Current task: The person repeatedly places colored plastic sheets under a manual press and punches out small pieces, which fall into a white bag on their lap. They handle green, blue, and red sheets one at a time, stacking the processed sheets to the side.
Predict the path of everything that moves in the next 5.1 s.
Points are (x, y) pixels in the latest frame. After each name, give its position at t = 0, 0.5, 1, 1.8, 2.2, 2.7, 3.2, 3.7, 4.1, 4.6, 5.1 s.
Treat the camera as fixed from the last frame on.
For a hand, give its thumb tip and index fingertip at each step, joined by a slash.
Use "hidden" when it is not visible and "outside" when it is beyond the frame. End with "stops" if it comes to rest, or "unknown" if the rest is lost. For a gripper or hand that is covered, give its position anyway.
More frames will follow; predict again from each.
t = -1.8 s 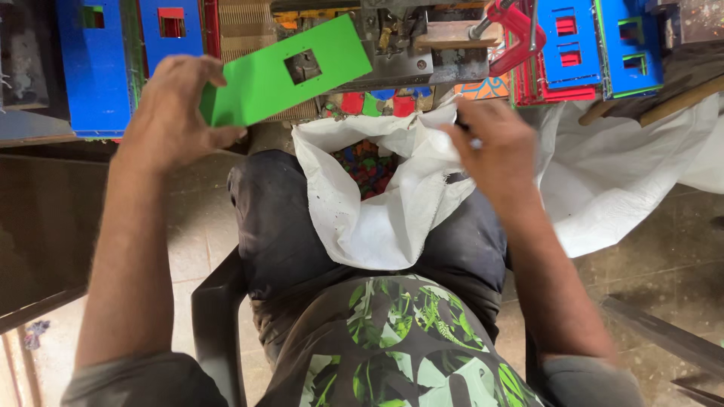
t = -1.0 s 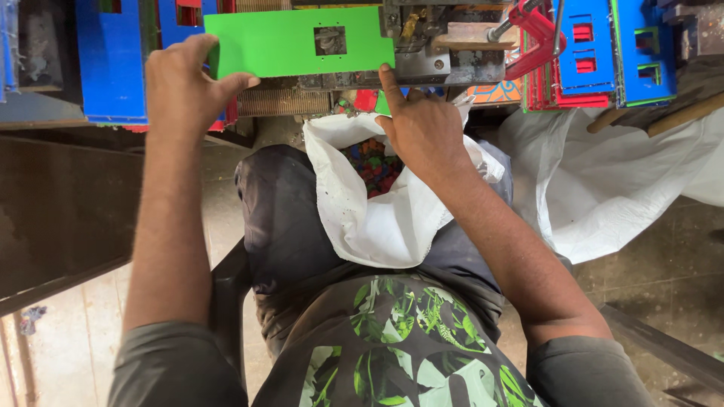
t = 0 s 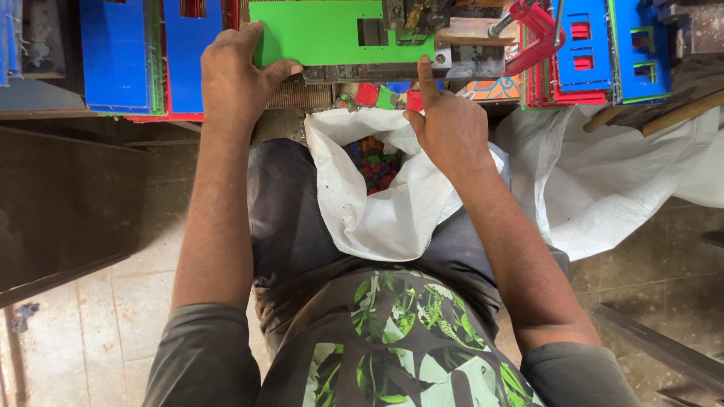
green plastic sheet: (340, 33) (340, 35) (341, 34) (343, 34) (345, 37) (373, 150) (625, 107) (648, 47) (658, 52) stops
blue plastic sheet: (190, 49) (190, 49) (190, 49) (190, 49) (190, 49) (190, 49) (190, 49) (284, 30) (510, 49) (321, 47) (318, 40)
left hand: (299, 72)/(258, 27) (298, 71)/(257, 27) (299, 72)/(257, 27) (271, 43)/(247, 10) (266, 34)/(278, 41) (291, 123)/(297, 121) (231, 93)/(175, 76) (218, 99)/(157, 69) (256, 154)/(230, 96) (249, 89)/(250, 46) (263, 77)/(216, 30)
right hand: (406, 118)/(429, 57) (406, 119)/(428, 57) (407, 121)/(429, 57) (407, 109)/(426, 59) (408, 102)/(426, 60) (432, 216)/(436, 146) (593, 187)/(635, 169) (620, 81)/(650, 69) (479, 137)/(494, 108) (386, 114)/(384, 68) (390, 116)/(391, 66)

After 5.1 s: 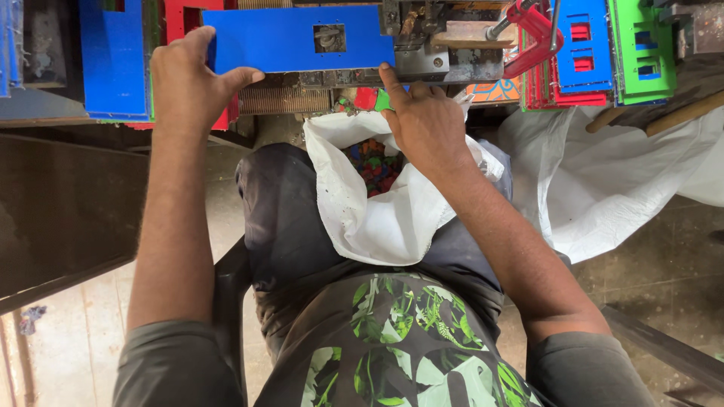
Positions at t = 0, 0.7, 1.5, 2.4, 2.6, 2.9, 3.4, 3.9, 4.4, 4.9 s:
blue plastic sheet: (297, 41) (341, 40) (342, 41) (344, 37) (342, 37) (343, 39) (317, 68) (496, 154) (639, 89) (630, 63)
left hand: (259, 79)/(211, 34) (302, 77)/(250, 25) (305, 78)/(251, 27) (264, 39)/(267, 42) (264, 40)/(267, 41) (264, 40)/(268, 43) (242, 69)/(243, 66) (427, 116)/(428, 99) (294, 79)/(278, 64) (220, 101)/(168, 71)
right hand: (385, 116)/(385, 66) (416, 123)/(426, 64) (416, 122)/(427, 65) (415, 119)/(426, 60) (414, 117)/(424, 59) (413, 114)/(425, 59) (403, 125)/(412, 73) (517, 241)/(540, 178) (618, 158)/(655, 140) (605, 128)/(637, 115)

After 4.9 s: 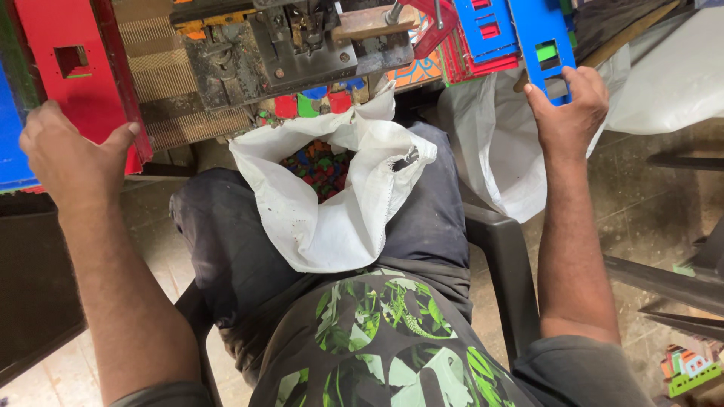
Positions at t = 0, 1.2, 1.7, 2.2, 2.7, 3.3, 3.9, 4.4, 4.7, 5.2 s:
blue plastic sheet: (540, 28) (555, 18) stops
red plastic sheet: (79, 86) (207, 90) (242, 56) (250, 53) (256, 48) (250, 50) (251, 51) (247, 56) (225, 132) (589, 137)
left hand: (131, 138)/(59, 117) (167, 157)/(141, 110) (193, 107)/(182, 61) (217, 97)/(169, 64) (234, 88)/(167, 67) (226, 91)/(163, 68) (216, 88)/(150, 58) (167, 73)/(179, 69) (134, 130)/(134, 109) (174, 110)/(111, 97)
right hand: (532, 96)/(559, 78) (336, 131)/(328, 97) (321, 109)/(315, 64) (335, 110)/(334, 56) (343, 111)/(346, 55) (339, 118)/(343, 56) (337, 118)/(341, 57) (330, 103)/(335, 56) (318, 175)/(317, 100) (560, 148)/(596, 113)

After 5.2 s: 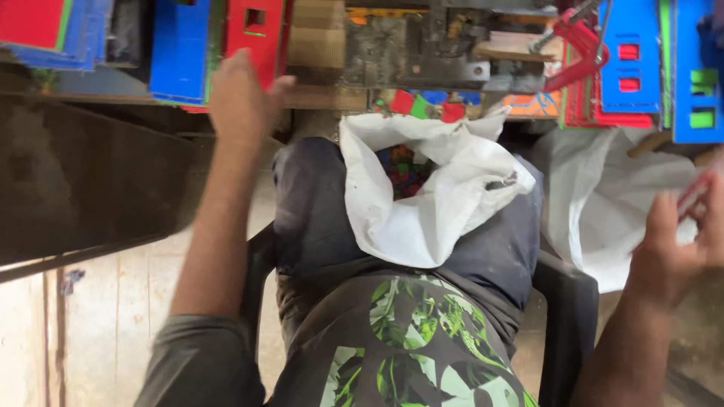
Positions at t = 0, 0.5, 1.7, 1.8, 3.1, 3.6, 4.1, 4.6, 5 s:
red plastic sheet: (695, 194) (613, 48) stops
red plastic sheet: (253, 40) (242, 53) (336, 42) (331, 43) (374, 51) (371, 56) (364, 51) (369, 47) (372, 44)
left hand: (291, 78)/(246, 55) (247, 109)/(201, 84) (287, 83)/(261, 19) (295, 82)/(253, 30) (339, 80)/(301, 38) (333, 77)/(296, 37) (330, 73)/(292, 33) (337, 78)/(297, 36) (334, 69)/(291, 25)
right hand: (659, 199)/(709, 172) (584, 73)/(623, 62) (398, 123)/(416, 67) (396, 124)/(418, 67) (423, 130)/(463, 74) (417, 120)/(460, 69) (428, 117)/(460, 62) (426, 123)/(459, 68) (429, 125)/(461, 71)

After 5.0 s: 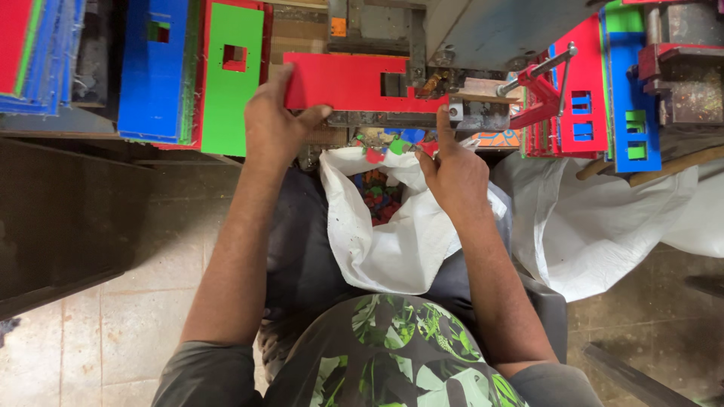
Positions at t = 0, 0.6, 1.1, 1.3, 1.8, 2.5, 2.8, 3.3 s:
red plastic sheet: (365, 83) (361, 114) (469, 179) (599, 136) (576, 70) (607, 85) (597, 80) (597, 80)
green plastic sheet: (231, 79) (231, 79) (231, 79) (223, 68) (237, 79) (263, 84) (320, 101) (345, 82)
left hand: (328, 103)/(285, 61) (290, 109)/(292, 122) (246, 131)/(198, 114) (251, 135)/(195, 111) (256, 141)/(198, 116) (243, 161)/(202, 120) (264, 155)/(252, 94) (287, 115)/(295, 69)
right hand: (417, 155)/(447, 105) (420, 175)/(436, 130) (497, 256)/(523, 198) (578, 213)/(612, 188) (544, 102)/(599, 99) (589, 97)/(630, 84) (437, 160)/(449, 135) (405, 151)/(407, 112)

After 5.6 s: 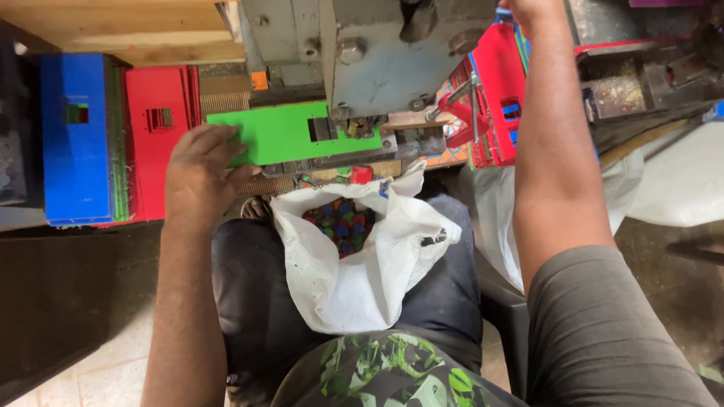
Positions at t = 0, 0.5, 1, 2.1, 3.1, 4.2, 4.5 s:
green plastic sheet: (292, 132) (296, 117) (288, 121) (566, 148) (506, 99) stops
red plastic sheet: (161, 138) (161, 138) (161, 138) (163, 118) (249, 145) (271, 127) (283, 122)
left hand: (254, 172)/(240, 141) (253, 162)/(222, 111) (247, 163)/(222, 112) (208, 177)/(147, 161) (198, 195)/(186, 144) (225, 165)/(219, 118) (242, 157)/(225, 121)
right hand: outside/(518, 0) (513, 132)/(510, 126) (345, 201)/(348, 178) (533, 207)/(566, 192) (329, 201)/(325, 170) (341, 183)/(351, 133) (356, 178)/(369, 128)

